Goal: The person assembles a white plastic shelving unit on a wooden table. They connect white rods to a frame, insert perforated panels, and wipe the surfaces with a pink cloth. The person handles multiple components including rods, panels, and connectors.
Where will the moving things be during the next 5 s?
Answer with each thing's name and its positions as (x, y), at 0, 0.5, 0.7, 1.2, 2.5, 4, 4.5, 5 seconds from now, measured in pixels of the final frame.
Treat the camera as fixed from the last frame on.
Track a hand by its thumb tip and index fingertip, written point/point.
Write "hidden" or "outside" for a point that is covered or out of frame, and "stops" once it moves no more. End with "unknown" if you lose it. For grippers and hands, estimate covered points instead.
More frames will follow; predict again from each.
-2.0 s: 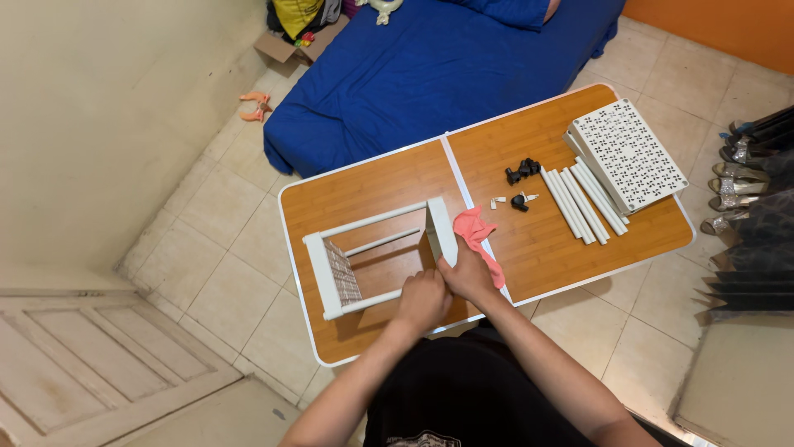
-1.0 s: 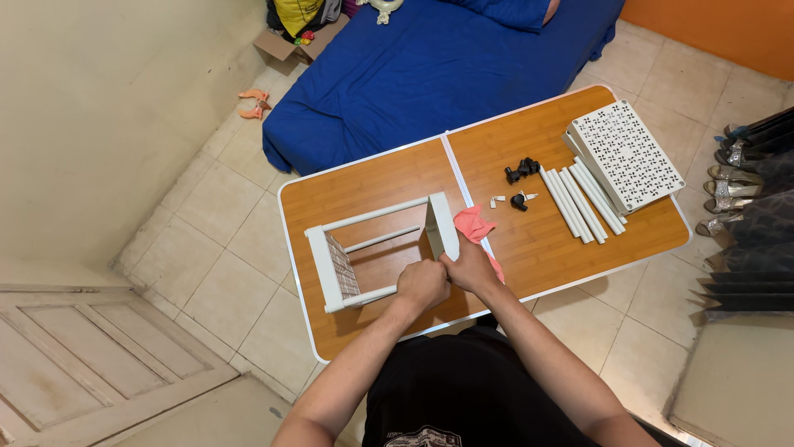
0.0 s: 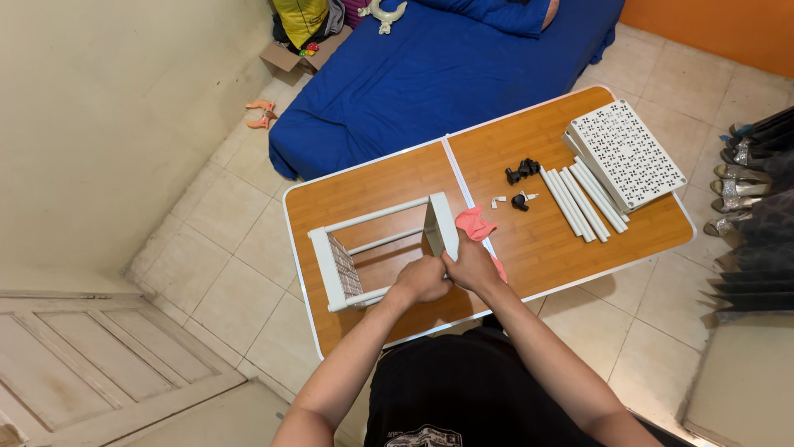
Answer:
white perforated shelf tray: (440, 233) (442, 235) (442, 235) (438, 237) (439, 217) (433, 194) (450, 195) (466, 205)
right hand: (443, 253)/(453, 234) (444, 252)/(454, 219) (446, 255)/(457, 219) (443, 260)/(447, 228) (440, 257)/(460, 221) (448, 256)/(457, 216) (456, 279)/(446, 244) (469, 233)/(457, 245)

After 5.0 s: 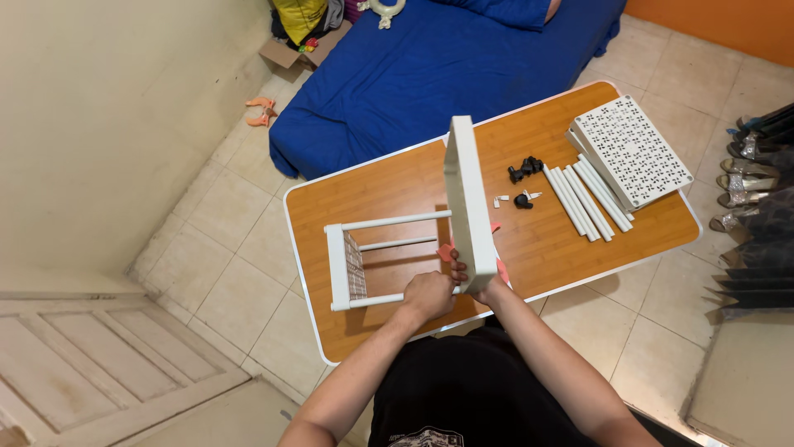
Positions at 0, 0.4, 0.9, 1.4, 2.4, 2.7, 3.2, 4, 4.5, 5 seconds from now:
white perforated shelf tray: (468, 207) (483, 244) (482, 204) (481, 225) (469, 222) (438, 227) (428, 214) (463, 225) (496, 235) (489, 298)
pink cloth: (496, 255) (496, 255) (496, 255) (496, 255) (496, 255) (496, 255) (496, 255) (712, 225) (627, 317) (572, 330)
left hand: (448, 299)/(444, 298) (448, 300)/(445, 297) (449, 292)/(441, 293) (449, 296)/(442, 297) (418, 251)/(417, 224) (425, 242)/(396, 213) (406, 233)/(378, 214) (440, 244)/(412, 228) (455, 252)/(439, 225) (440, 291)/(428, 258)
right hand: (471, 236)/(458, 249) (476, 250)/(465, 252) (475, 236)/(465, 248) (482, 237)/(471, 246) (523, 237)/(496, 241) (505, 243)/(485, 253) (490, 292)/(483, 269) (552, 210)/(543, 212) (522, 301)/(514, 251) (476, 249)/(492, 196)

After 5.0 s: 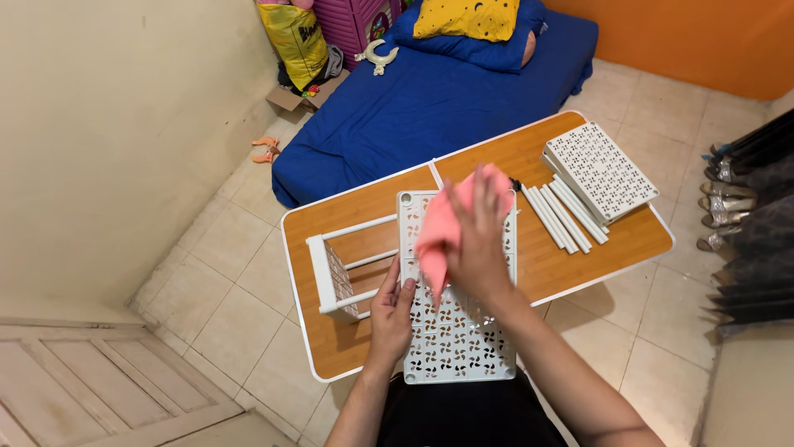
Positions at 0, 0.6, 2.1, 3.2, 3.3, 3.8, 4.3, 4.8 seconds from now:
white perforated shelf tray: (458, 288) (403, 267) (415, 306) (382, 335) (381, 336) (390, 319) (347, 267) (330, 278)
pink cloth: (454, 226) (408, 309) (446, 274) (431, 297) (430, 294) (375, 318) (363, 327) (391, 322)
left hand: (411, 282)/(401, 254) (356, 275)/(359, 252) (382, 328)/(403, 294) (343, 330)/(354, 330) (344, 329)/(360, 323) (357, 314)/(392, 296) (330, 287)/(341, 273) (318, 278)/(315, 260)
right hand: (439, 236)/(444, 182) (399, 351)/(380, 301) (442, 264)/(456, 222) (439, 273)/(436, 256) (436, 273)/(435, 256) (364, 325)/(366, 283) (354, 350)/(368, 276) (385, 323)/(385, 286)

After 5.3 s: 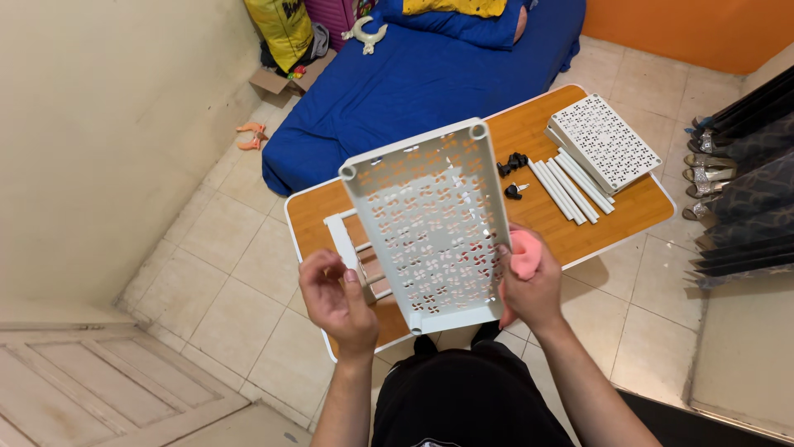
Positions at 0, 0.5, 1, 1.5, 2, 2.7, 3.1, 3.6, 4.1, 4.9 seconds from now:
white perforated shelf tray: (432, 230) (418, 267) (442, 257) (475, 258) (472, 260) (440, 235) (455, 259) (464, 254) (457, 260) (447, 243)
pink cloth: (524, 257) (512, 273) (497, 231) (442, 283) (467, 256) (432, 277) (475, 268) (444, 270) (463, 238) (477, 246)
left hand: (351, 268)/(330, 251) (351, 255)/(353, 231) (408, 263)/(405, 242) (417, 278)/(429, 232) (409, 283)/(424, 236) (360, 259)/(382, 225) (422, 271)/(423, 233) (400, 268)/(410, 230) (373, 264)/(396, 232) (416, 271)/(399, 237)
right hand: (500, 247)/(505, 230) (493, 269)/(490, 246) (484, 251)/(514, 221) (428, 295)/(440, 269) (451, 267)/(463, 238) (450, 298)/(442, 275) (481, 259)/(469, 249) (437, 281)/(430, 266) (465, 253)/(456, 224) (475, 249)/(483, 214)

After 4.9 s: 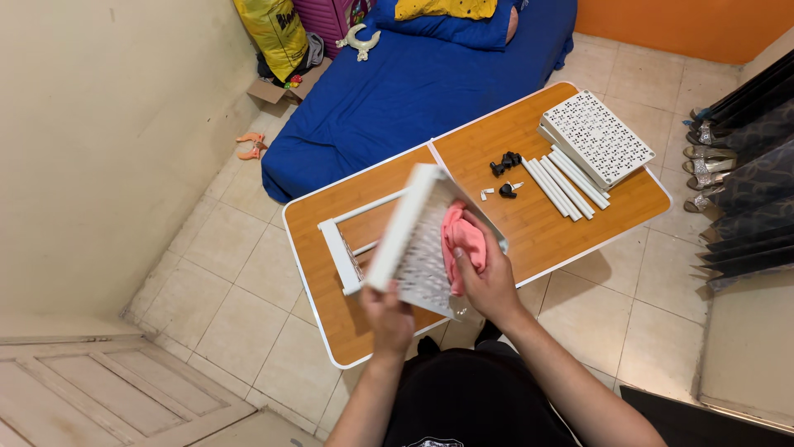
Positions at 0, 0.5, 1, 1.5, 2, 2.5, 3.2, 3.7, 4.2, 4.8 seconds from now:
white perforated shelf tray: (432, 245) (456, 254) (455, 259) (453, 230) (469, 247) (463, 260) (456, 276) (451, 258) (473, 229) (541, 213)
pink cloth: (462, 246) (433, 293) (442, 255) (440, 285) (442, 264) (441, 265) (505, 214) (466, 253) (448, 279) (518, 224)
left hand: (400, 274)/(385, 240) (410, 259)/(410, 248) (400, 266)/(373, 237) (417, 279)/(417, 242) (396, 286)/(410, 278) (395, 285)/(400, 285) (386, 295)/(391, 293) (377, 281)/(380, 283) (420, 262)/(423, 263) (473, 239)/(478, 240)
right hand: (460, 250)/(467, 214) (425, 313)/(406, 278) (442, 271)/(435, 231) (435, 291)/(428, 253) (441, 266)/(435, 238) (439, 287)/(431, 244) (510, 228)/(502, 199) (462, 276)/(462, 249) (439, 318)/(433, 272) (510, 246)/(502, 194)

